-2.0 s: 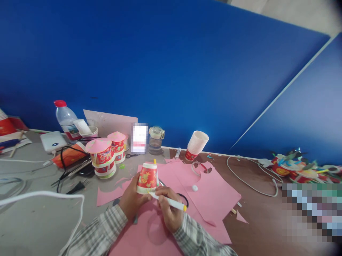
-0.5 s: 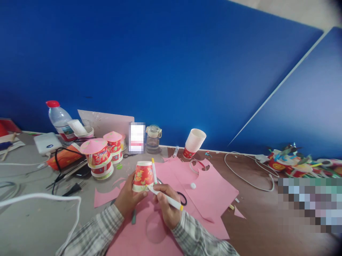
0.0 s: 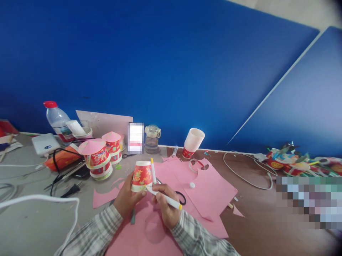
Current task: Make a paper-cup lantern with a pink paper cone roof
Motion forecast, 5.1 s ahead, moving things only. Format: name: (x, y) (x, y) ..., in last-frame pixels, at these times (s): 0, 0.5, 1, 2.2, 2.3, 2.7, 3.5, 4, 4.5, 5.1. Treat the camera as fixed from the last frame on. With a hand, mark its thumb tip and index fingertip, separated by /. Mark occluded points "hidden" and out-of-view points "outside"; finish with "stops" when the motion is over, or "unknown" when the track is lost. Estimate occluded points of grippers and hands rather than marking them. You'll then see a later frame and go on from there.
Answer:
right hand: (158, 192)/(153, 190) (164, 188)/(161, 180) (159, 195)/(156, 183) (161, 192)/(155, 189) (161, 192)/(155, 188) (160, 192)/(154, 191) (160, 191)/(155, 190) (161, 190)/(155, 188) (160, 191)/(155, 191) (160, 192)/(154, 191)

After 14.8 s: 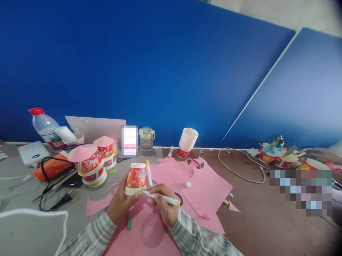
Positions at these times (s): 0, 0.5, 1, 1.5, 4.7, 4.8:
white marker with yellow end: (163, 198) (164, 196) (164, 196) (165, 190) (158, 202) (158, 202)
right hand: (155, 194)/(150, 194) (156, 192)/(151, 191) (157, 191)/(152, 190) (157, 187)/(158, 177) (152, 199)/(148, 191) (152, 199)/(148, 191)

